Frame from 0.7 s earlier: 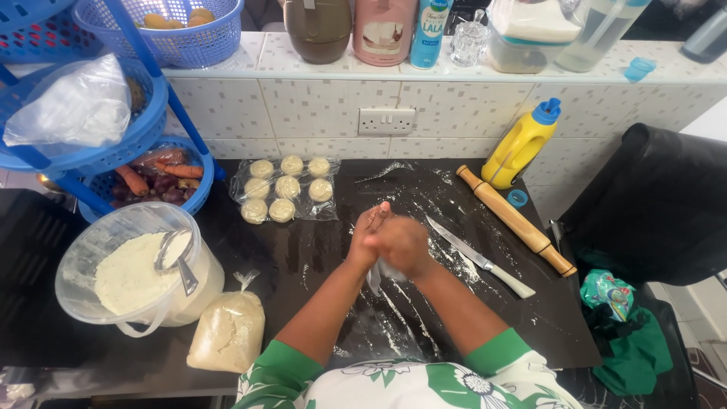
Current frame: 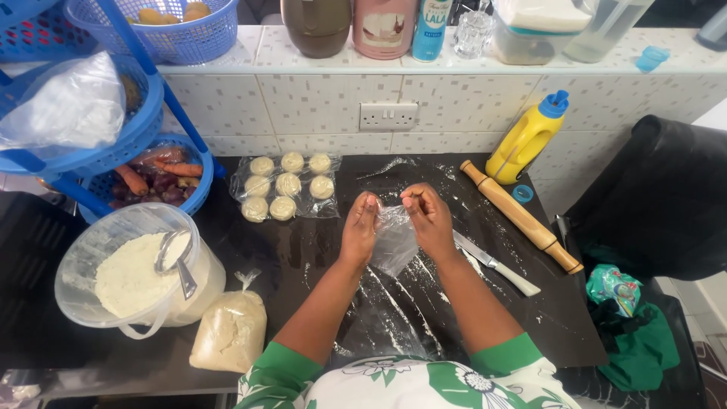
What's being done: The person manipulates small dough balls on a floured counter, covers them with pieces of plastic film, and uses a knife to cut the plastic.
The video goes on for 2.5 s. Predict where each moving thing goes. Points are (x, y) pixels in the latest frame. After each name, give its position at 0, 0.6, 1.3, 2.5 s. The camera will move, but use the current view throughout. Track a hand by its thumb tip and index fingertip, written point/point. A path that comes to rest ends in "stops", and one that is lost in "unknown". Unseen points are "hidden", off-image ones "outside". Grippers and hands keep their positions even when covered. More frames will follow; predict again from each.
left hand: (370, 197)/(379, 211) (381, 204)/(383, 202) (390, 213)/(389, 215) (396, 217)/(393, 224)
right hand: (404, 198)/(404, 200) (393, 213)/(398, 213) (398, 216)/(397, 219) (399, 223)/(405, 225)

